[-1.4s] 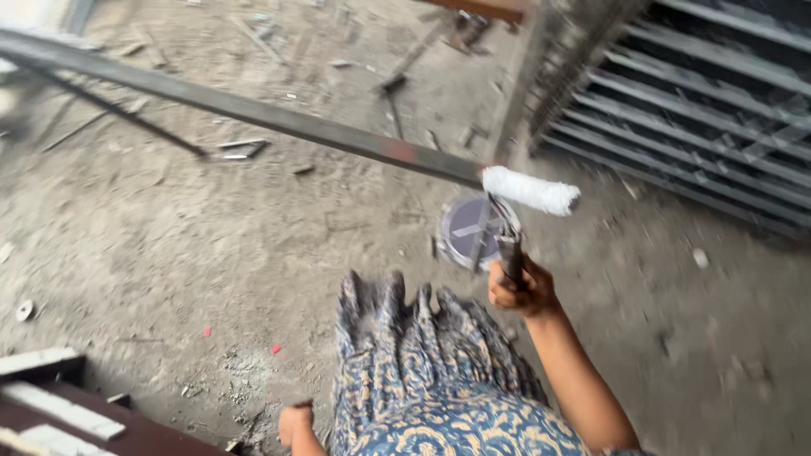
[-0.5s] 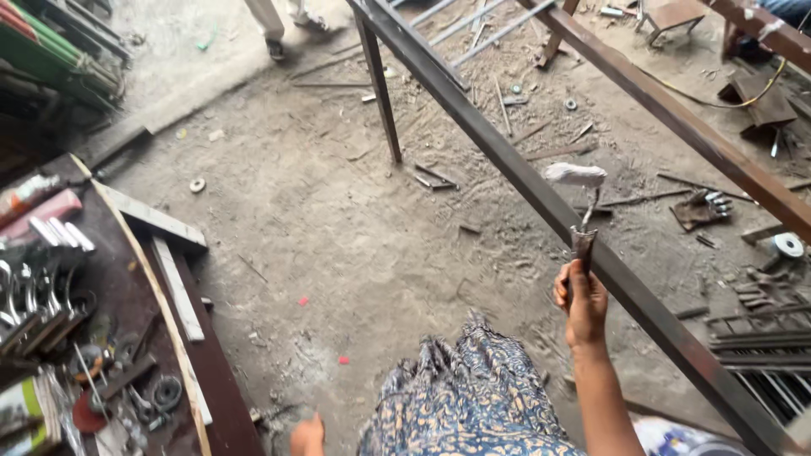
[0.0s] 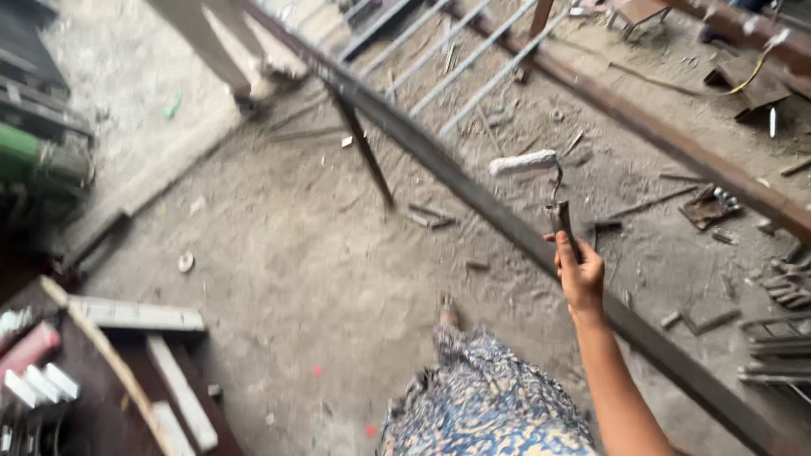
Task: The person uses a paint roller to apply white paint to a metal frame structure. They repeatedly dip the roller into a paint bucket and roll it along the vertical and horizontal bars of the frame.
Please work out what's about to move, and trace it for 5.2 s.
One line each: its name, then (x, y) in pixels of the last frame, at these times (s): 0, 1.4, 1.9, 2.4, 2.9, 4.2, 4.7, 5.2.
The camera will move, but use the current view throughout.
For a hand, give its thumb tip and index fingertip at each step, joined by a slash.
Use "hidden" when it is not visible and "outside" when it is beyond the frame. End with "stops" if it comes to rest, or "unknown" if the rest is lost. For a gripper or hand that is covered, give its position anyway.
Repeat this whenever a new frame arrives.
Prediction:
small white paint roller: (555, 196) (466, 117) (472, 136) (461, 136) (460, 141) (483, 126) (531, 84) (490, 124)
left hand: (340, 422)/(337, 433) (302, 175)/(300, 180) (353, 139)/(355, 141) (360, 111)/(360, 103) (372, 111)/(356, 89) (371, 120)/(353, 91) (375, 113)/(357, 82) (350, 94)/(344, 84)
right hand: (562, 236)/(549, 241) (454, 139)/(475, 142) (471, 159)/(460, 170) (462, 155)/(473, 159) (464, 161)/(471, 164) (495, 144)/(504, 141) (534, 108)/(513, 112) (489, 138)/(471, 147)

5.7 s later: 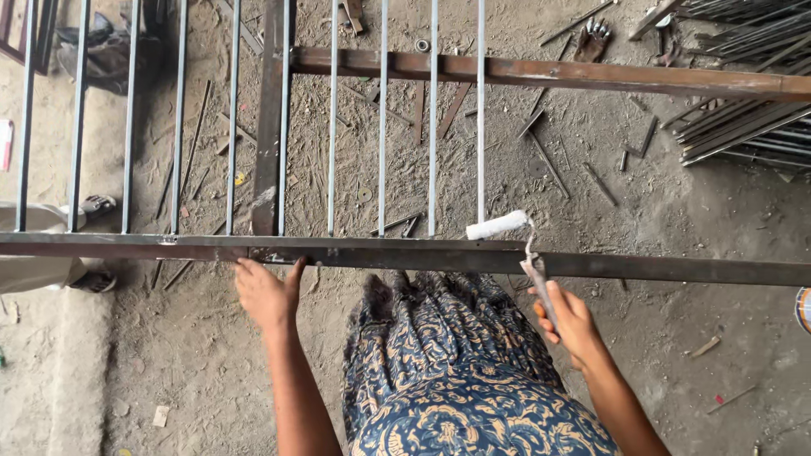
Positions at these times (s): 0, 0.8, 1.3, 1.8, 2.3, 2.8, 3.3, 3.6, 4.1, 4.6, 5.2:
small white paint roller: (528, 253) (606, 251) (762, 335) outside outside outside outside outside outside outside outside
left hand: (303, 261)/(237, 259) (292, 270)/(242, 253) (443, 299)/(432, 303) (722, 323)/(697, 315) outside outside outside outside outside outside outside
right hand: (551, 286)/(530, 292) (618, 296)/(586, 293) (764, 385)/(718, 367) outside outside outside outside outside outside outside outside

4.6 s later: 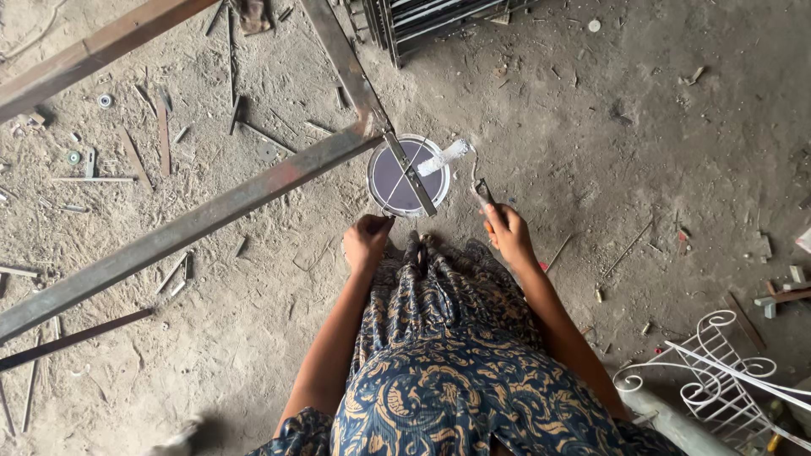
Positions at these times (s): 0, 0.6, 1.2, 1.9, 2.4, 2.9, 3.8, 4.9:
small white paint roller: (475, 184) (480, 183) (494, 175) (469, 193) (469, 181) (474, 185) (484, 199) (495, 176)
left hand: (390, 222)/(385, 223) (388, 222)/(381, 221) (387, 221)/(381, 222) (386, 220)/(381, 217) (376, 212)/(376, 209) stops
right hand: (488, 209)/(481, 215) (494, 211)/(488, 216) (505, 208)/(499, 210) (488, 216)/(496, 195) (498, 186)/(488, 173) (508, 183)/(496, 166) (521, 196)/(505, 179) (517, 202)/(506, 204)

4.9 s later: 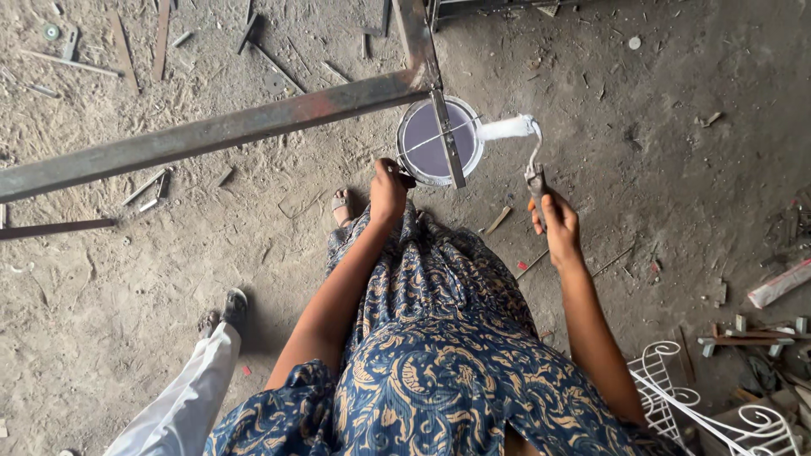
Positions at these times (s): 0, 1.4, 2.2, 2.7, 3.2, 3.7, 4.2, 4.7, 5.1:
small white paint roller: (531, 165) (511, 177) (520, 180) (508, 186) (486, 156) (503, 168) (525, 174) (499, 183) (500, 186)
right hand: (546, 197)/(533, 197) (532, 203)/(544, 190) (541, 206)/(552, 188) (548, 199)/(547, 179) (525, 155)/(513, 137) (538, 157)/(522, 140) (567, 160)/(544, 143) (527, 203)/(523, 186) (518, 217)/(504, 213)

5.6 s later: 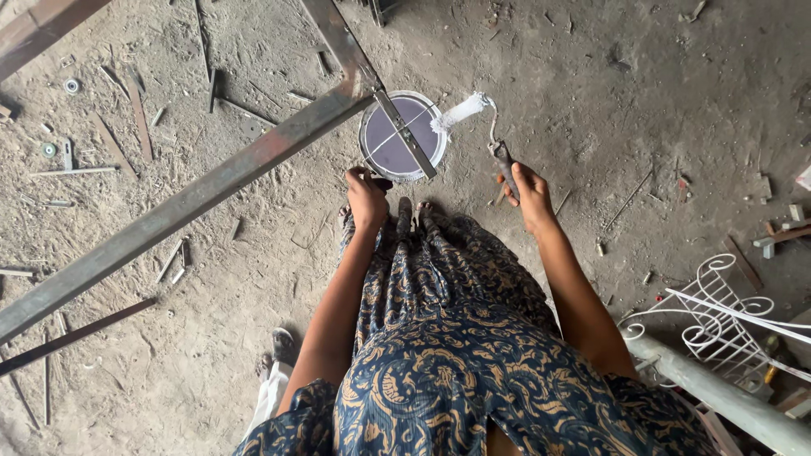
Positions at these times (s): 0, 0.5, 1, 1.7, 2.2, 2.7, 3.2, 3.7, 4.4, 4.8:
small white paint roller: (493, 139) (519, 138) (459, 82) (42, 253) outside outside outside outside outside outside
left hand: (368, 172)/(363, 171) (367, 171)/(364, 169) (269, 230)/(278, 231) (167, 435)/(169, 429) (107, 432)/(102, 433) outside outside outside outside outside
right hand: (516, 167)/(503, 166) (539, 171)/(519, 170) (490, 118)/(461, 138) (91, 266)/(105, 266) outside outside outside outside outside outside

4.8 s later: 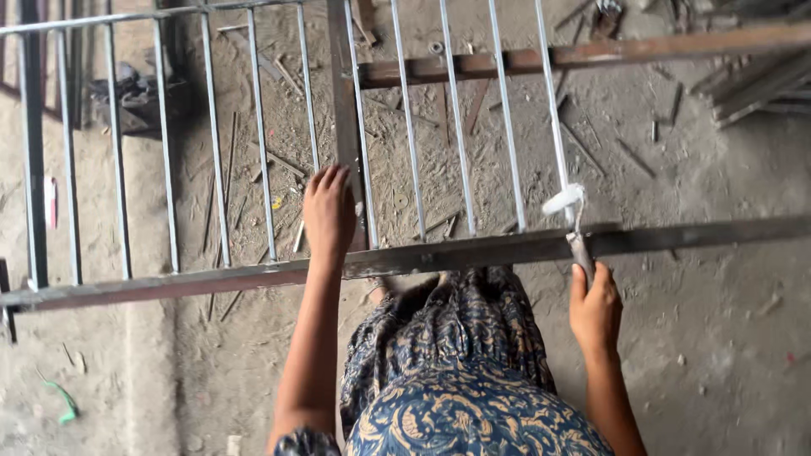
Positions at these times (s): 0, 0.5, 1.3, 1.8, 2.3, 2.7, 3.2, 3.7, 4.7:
small white paint roller: (577, 231) (555, 204) (553, 167) (547, 103) (591, 204) (572, 231) (549, 88) (602, 223) (534, 110)
left hand: (342, 185)/(343, 169) (337, 147)/(339, 146) (344, 149)/(342, 143) (339, 149)/(338, 136) (342, 153)/(342, 162) (342, 153)/(345, 165) (342, 152)/(344, 153) (340, 144)/(345, 149) (342, 144)/(332, 128)
right hand: (576, 269)/(595, 265) (552, 231)/(567, 234) (549, 199)/(562, 202) (548, 131)/(555, 140) (589, 242)/(599, 241) (575, 269)/(591, 247) (554, 123)/(567, 96) (626, 260)/(637, 238) (555, 133)/(555, 124)

